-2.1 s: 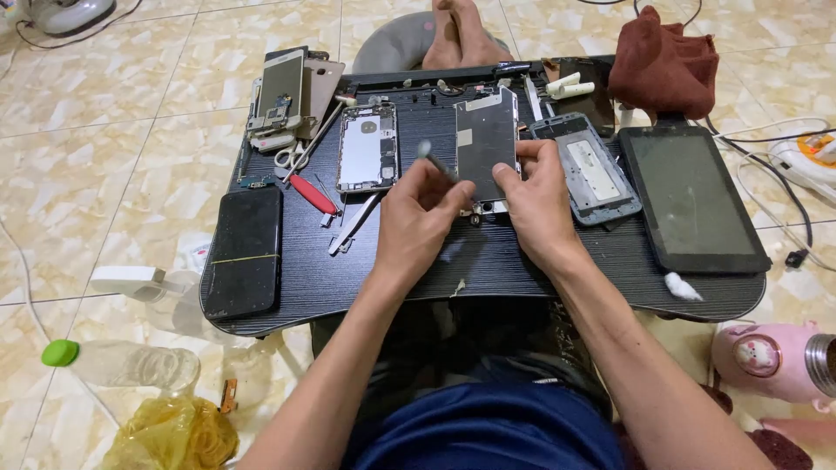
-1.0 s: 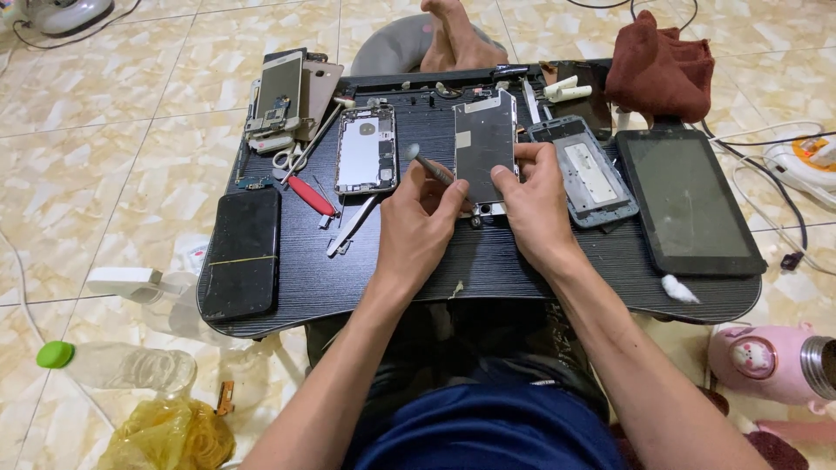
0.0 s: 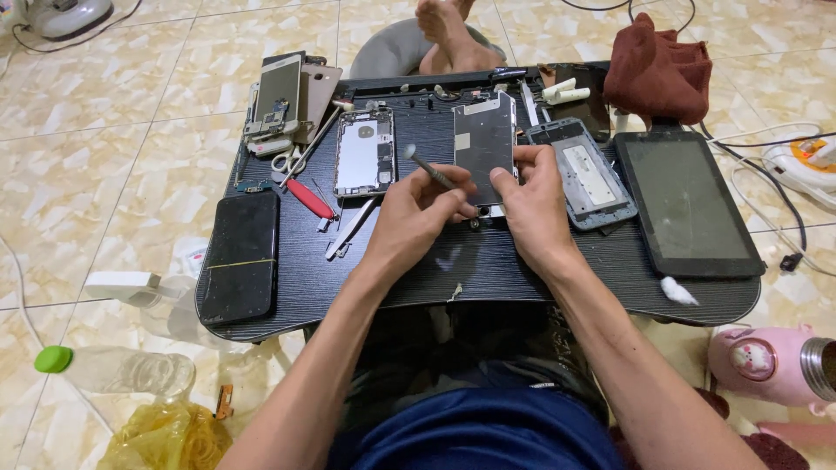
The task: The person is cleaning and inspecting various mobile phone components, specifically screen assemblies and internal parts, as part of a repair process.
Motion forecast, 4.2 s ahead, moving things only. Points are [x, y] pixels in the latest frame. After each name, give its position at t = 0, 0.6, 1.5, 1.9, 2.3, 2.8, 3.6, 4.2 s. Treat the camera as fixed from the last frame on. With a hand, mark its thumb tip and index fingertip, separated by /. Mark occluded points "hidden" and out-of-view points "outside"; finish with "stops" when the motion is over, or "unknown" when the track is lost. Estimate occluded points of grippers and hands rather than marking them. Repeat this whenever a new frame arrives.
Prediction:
gray precision screwdriver: [436, 175] [433, 163] [431, 164] [433, 169] [431, 170] [436, 167] [436, 180] [418, 179]
left hand: [459, 196]/[466, 176] [468, 178]/[457, 184] [452, 189]/[452, 170] [451, 189]/[449, 174] [450, 190]/[449, 175] [457, 190]/[453, 176] [450, 207]/[462, 181] [450, 185]/[444, 189]

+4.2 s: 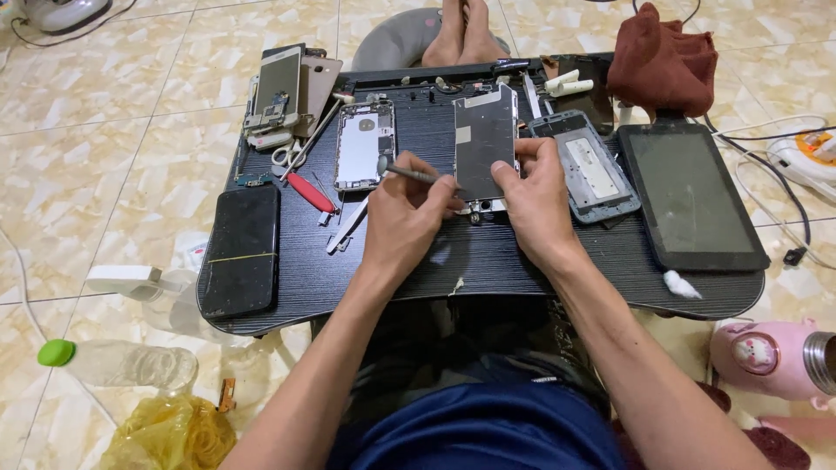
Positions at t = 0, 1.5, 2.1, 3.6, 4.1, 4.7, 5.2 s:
gray precision screwdriver: [418, 175] [438, 165] [451, 153] [438, 166] [434, 170] [422, 164] [414, 161]
black and silver metal shield plate: [485, 142] [484, 144] [484, 143] [484, 141] [483, 144] [471, 150] [466, 163]
silvery screen backlight panel: hidden hidden hidden hidden hidden [509, 126] [502, 142]
left hand: [450, 181]/[444, 185] [451, 187]/[461, 170] [469, 184]/[463, 160] [452, 197]/[460, 173] [453, 194]/[460, 177] [444, 182]/[450, 167] [440, 177]/[444, 165]

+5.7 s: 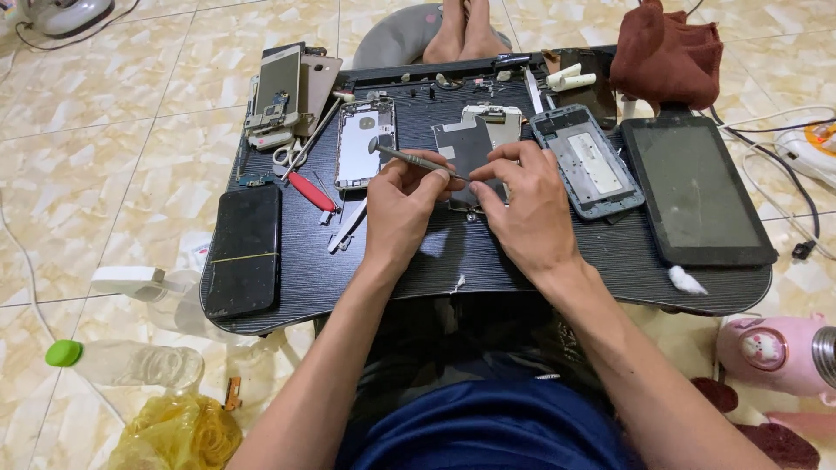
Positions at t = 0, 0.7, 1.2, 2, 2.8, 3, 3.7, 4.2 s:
gray precision screwdriver: [417, 159] [411, 159] [387, 159] [387, 157] [394, 153] [389, 154] [375, 153] [385, 158]
left hand: [443, 176]/[448, 163] [437, 174]/[441, 163] [417, 168]/[418, 159] [416, 167]/[418, 157] [436, 162]/[408, 146] [429, 160]/[400, 146] [397, 154]/[398, 141] [411, 154]/[405, 145]
right hand: [476, 185]/[473, 179] [598, 138]/[599, 142] [440, 197]/[490, 152] [457, 193]/[491, 130] [519, 146]/[475, 163] [522, 139]/[474, 159] [513, 170]/[491, 184] [499, 174]/[484, 191]

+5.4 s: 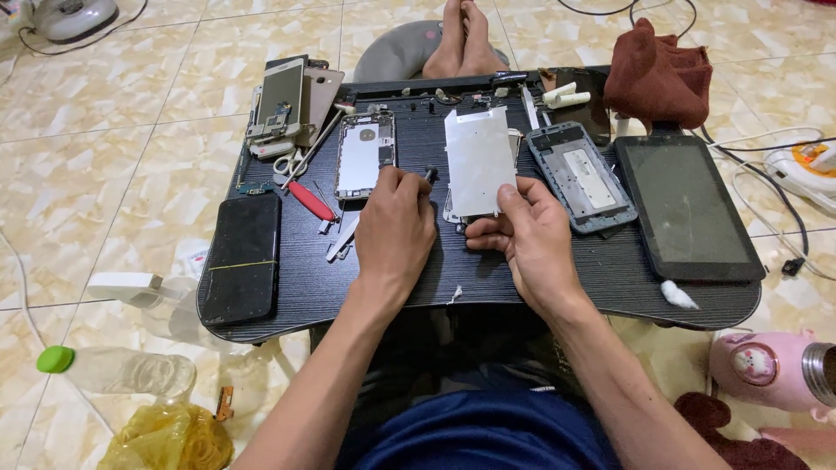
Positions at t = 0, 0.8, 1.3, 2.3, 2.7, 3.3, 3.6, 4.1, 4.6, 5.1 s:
gray precision screwdriver: [427, 180] [420, 196] [420, 200] [420, 207] stops
black and silver metal shield plate: [479, 161] [476, 162] [454, 159] [360, 156] stops
white-framed phone screen: [453, 209] [453, 209] [453, 209] [453, 209] [453, 209] [488, 171] [488, 173] [491, 168] [490, 203] [493, 207]
silvery screen backlight panel: [499, 153] [499, 153] [499, 153] [499, 153] [499, 153] [491, 169] [492, 171] [490, 167] [488, 200] [485, 201]
left hand: [420, 198]/[427, 194] [425, 194]/[430, 187] [446, 175]/[438, 172] [344, 156]/[341, 169] [351, 155]/[320, 148] [506, 206]/[464, 181] [502, 212]/[465, 184] [498, 193]/[445, 176] [472, 167]/[459, 143] [447, 142]/[453, 138]
right hand: [507, 187]/[497, 187] [515, 189]/[501, 187] [503, 190]/[493, 197] [508, 188]/[505, 179] [511, 190]/[508, 179] [528, 193]/[523, 186] [522, 195]/[518, 189] [538, 143]/[484, 143] [528, 155]/[467, 158] [514, 146]/[454, 166]

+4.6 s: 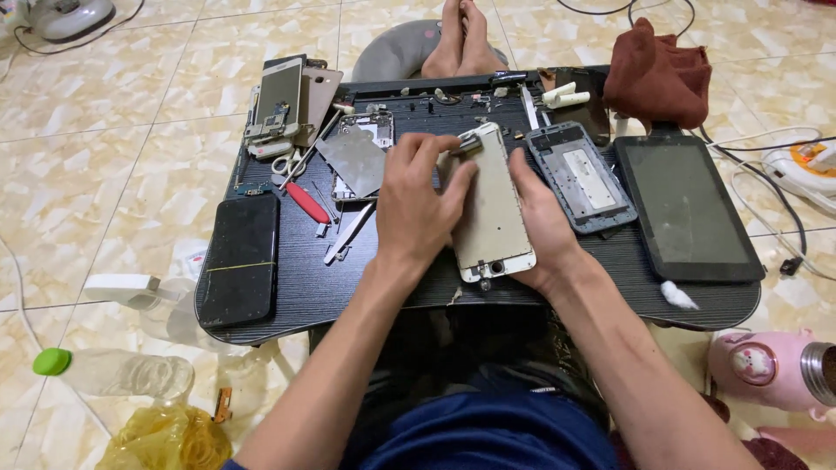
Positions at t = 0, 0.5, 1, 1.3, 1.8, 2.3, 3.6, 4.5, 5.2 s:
white-framed phone screen: [489, 204] [492, 208] [497, 202] [489, 204] [482, 203] [489, 197] [492, 184] [469, 203] [491, 175]
silvery screen backlight panel: [487, 202] [486, 203] [474, 197] [451, 192] [388, 189] [383, 194] [357, 186] stops
left hand: [471, 167]/[458, 144] [446, 142]/[452, 138] [436, 139]/[441, 129] [414, 132]/[417, 121] [378, 142]/[391, 121] [359, 147]/[388, 124] [303, 102]/[359, 122] [305, 111]/[363, 130] [310, 104]/[356, 120]
right hand: [527, 155]/[465, 158] [514, 147]/[453, 166] [512, 142]/[445, 164] [517, 142]/[446, 162] [513, 146]/[450, 171] [520, 157]/[493, 170] [528, 167]/[517, 159] [501, 197]/[482, 200] [508, 175]/[498, 185]

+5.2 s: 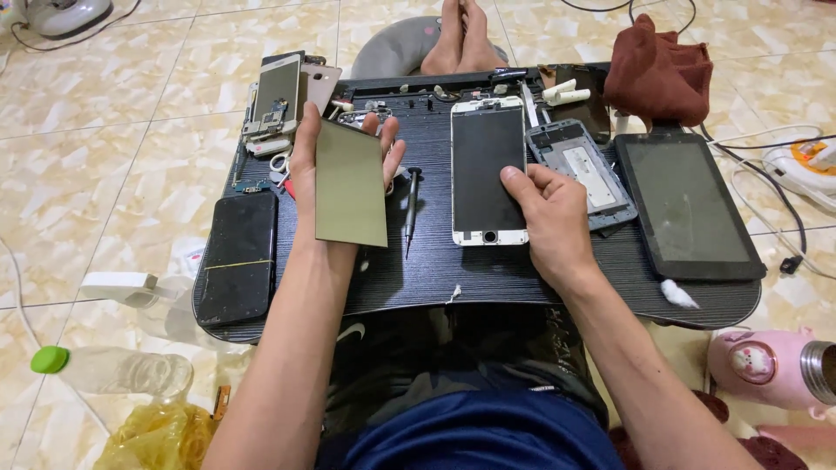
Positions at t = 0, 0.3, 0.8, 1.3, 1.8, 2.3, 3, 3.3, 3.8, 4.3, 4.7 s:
white-framed phone screen: [490, 171] [488, 171] [490, 168] [497, 167] [466, 168] [465, 158] stops
silvery screen backlight panel: [350, 183] [352, 184] [351, 168] [382, 185] [410, 208] [380, 196] [416, 188] [459, 162] [458, 175] [459, 168] [475, 174]
left hand: [308, 99]/[354, 116] [312, 105]/[351, 122] [300, 104]/[346, 100] [343, 119]/[389, 118] [393, 145]/[400, 160] [398, 165]/[421, 155] [399, 153]/[439, 153] [406, 149]/[436, 166] [435, 195]/[436, 183] [452, 205]/[437, 174] [470, 226]/[450, 171]
right hand: [507, 170]/[497, 181] [504, 173]/[495, 183] [507, 172]/[499, 182] [516, 174]/[508, 178] [480, 174]/[515, 140] [446, 182]/[443, 203] [461, 197]/[463, 204] [495, 181]/[499, 190] [490, 198]/[496, 194] [486, 196]/[494, 192] [487, 194]/[485, 195]

